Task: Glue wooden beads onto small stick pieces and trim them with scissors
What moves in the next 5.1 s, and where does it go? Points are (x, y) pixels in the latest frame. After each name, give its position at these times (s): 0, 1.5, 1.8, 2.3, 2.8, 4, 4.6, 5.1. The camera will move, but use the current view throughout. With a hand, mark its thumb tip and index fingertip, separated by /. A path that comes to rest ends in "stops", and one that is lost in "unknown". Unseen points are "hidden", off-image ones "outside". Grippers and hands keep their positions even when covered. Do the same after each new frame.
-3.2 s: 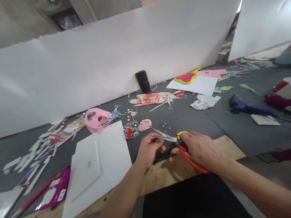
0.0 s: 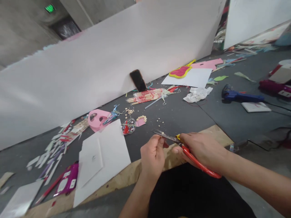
scissors with red and yellow handles: (179, 142) (177, 139) (177, 139) (177, 138) (176, 139) (175, 138) (176, 139) (175, 136)
left hand: (162, 138)/(167, 144) (161, 138)/(165, 144) (162, 137)/(166, 146) (162, 136)/(165, 138) (164, 137)/(169, 142) (162, 135)/(167, 139) (162, 136)/(167, 143) (160, 133)/(164, 136)
right hand: (178, 147)/(185, 148) (177, 149)/(184, 143) (176, 151)/(183, 143) (175, 141)/(183, 140) (176, 150)/(180, 139) (175, 149)/(182, 139) (172, 142)/(183, 143) (171, 142)/(179, 137)

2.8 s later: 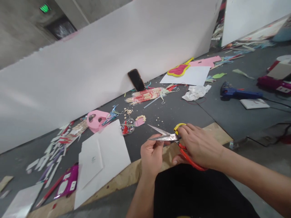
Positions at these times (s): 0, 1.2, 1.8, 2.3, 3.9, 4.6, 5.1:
scissors with red and yellow handles: (176, 138) (175, 136) (176, 138) (174, 135) (173, 135) (173, 136) (174, 128)
left hand: (163, 136)/(168, 142) (161, 135)/(166, 138) (161, 135)/(166, 142) (159, 132)/(163, 136) (160, 135)/(164, 138) unknown
right hand: (175, 149)/(180, 138) (175, 148)/(181, 138) (172, 141)/(182, 141) (170, 141)/(179, 136) (174, 142)/(177, 135) (169, 139)/(179, 139) (166, 132)/(180, 137)

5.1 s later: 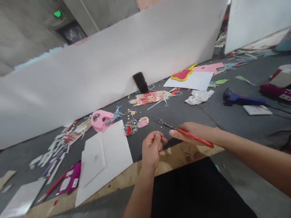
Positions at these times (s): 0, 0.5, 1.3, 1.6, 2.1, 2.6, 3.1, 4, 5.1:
scissors with red and yellow handles: (177, 130) (191, 117) (191, 119) (191, 119) (190, 118) (194, 118) (179, 123) (172, 130) (191, 117)
left hand: (159, 132)/(162, 136) (155, 122)/(157, 126) (148, 120)/(151, 123) (146, 120)/(149, 123) (146, 120)/(149, 123) (149, 121)/(154, 124) (172, 134)/(174, 142) (160, 136)/(164, 144) (133, 124)/(136, 123)
right hand: (170, 134)/(183, 140) (192, 125)/(196, 121) (188, 107)/(184, 107) (183, 111)/(181, 114) (183, 110)/(183, 113) (195, 124)/(199, 116) (178, 129)/(180, 122) (173, 128)/(174, 120) (165, 122)/(166, 124)

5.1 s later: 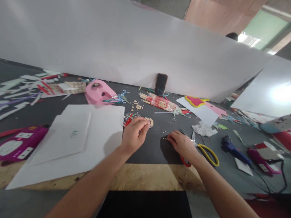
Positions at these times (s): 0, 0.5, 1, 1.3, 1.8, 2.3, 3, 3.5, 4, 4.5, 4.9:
scissors with red and yellow handles: (194, 145) (194, 145) (194, 145) (194, 145) (194, 145) (194, 145) (194, 145) (194, 148) (197, 151) (197, 157) (226, 165)
thin wooden stick: hidden hidden hidden hidden (157, 130) (181, 153) (171, 161) (186, 168) (186, 163) (192, 178) (169, 161)
left hand: (148, 124)/(150, 125) (150, 126)/(152, 126) (150, 127)/(152, 128) (151, 128)/(154, 126) (153, 131)/(157, 120) (171, 156)/(171, 144) (168, 161)/(172, 164) (188, 171)/(187, 175) (189, 165)/(189, 175) (195, 178)/(198, 195) (171, 162)/(175, 170)
right hand: (171, 138)/(168, 139) (168, 135)/(167, 137) (164, 133)/(166, 136) (169, 129)/(167, 131) (186, 139)/(186, 131) (189, 155)/(186, 162) (222, 161)/(213, 154) (206, 156)/(202, 151) (211, 163)/(207, 152) (187, 172)/(202, 152) (229, 182)/(209, 154)

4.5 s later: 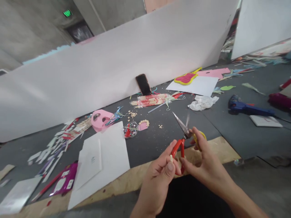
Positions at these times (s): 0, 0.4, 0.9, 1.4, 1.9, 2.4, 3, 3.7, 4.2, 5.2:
scissors with red and yellow handles: (187, 136) (203, 134) (173, 161) (171, 161) (168, 161) (168, 162) (167, 161) (168, 162) (169, 162) (167, 160)
thin wooden stick: (171, 159) (155, 152) (156, 151) hidden hidden hidden hidden hidden hidden hidden
left hand: (173, 159)/(180, 174) (156, 152)/(164, 157) (156, 153)/(159, 150) (160, 155)/(161, 156) (158, 155)/(159, 155) (158, 156)/(160, 156) (155, 154)/(159, 156) (156, 156)/(157, 156) (157, 156)/(157, 156) (155, 154)/(156, 154)
right hand: (182, 154)/(192, 128) (214, 149)/(192, 129) (182, 172)/(173, 154) (180, 173)/(169, 152) (177, 173)/(167, 154) (176, 174)/(167, 155) (174, 173)/(165, 154) (174, 175)/(166, 154) (176, 173)/(167, 154) (172, 173)/(165, 152)

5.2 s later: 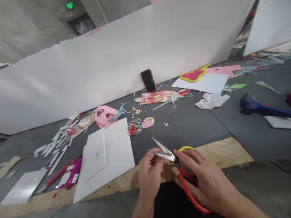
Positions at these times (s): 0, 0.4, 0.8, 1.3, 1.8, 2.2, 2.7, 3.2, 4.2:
scissors with red and yellow handles: (176, 160) (176, 158) (177, 159) (178, 160) (181, 160) (180, 159) (180, 158) (180, 157) (184, 155)
left hand: (163, 153)/(163, 153) (163, 153)/(164, 152) (165, 153)/(165, 153) (164, 153)/(165, 152) (166, 155)/(166, 154) (163, 154)/(165, 154) (162, 152)/(164, 154) (163, 153)/(164, 153) (168, 150)/(168, 149)
right hand: (181, 174)/(174, 152) (181, 175)/(173, 151) (183, 172)/(175, 151) (185, 170)/(175, 152) (181, 178)/(184, 156) (180, 175)/(183, 154) (179, 171)/(182, 155) (181, 171)/(184, 156) (184, 167)/(186, 153)

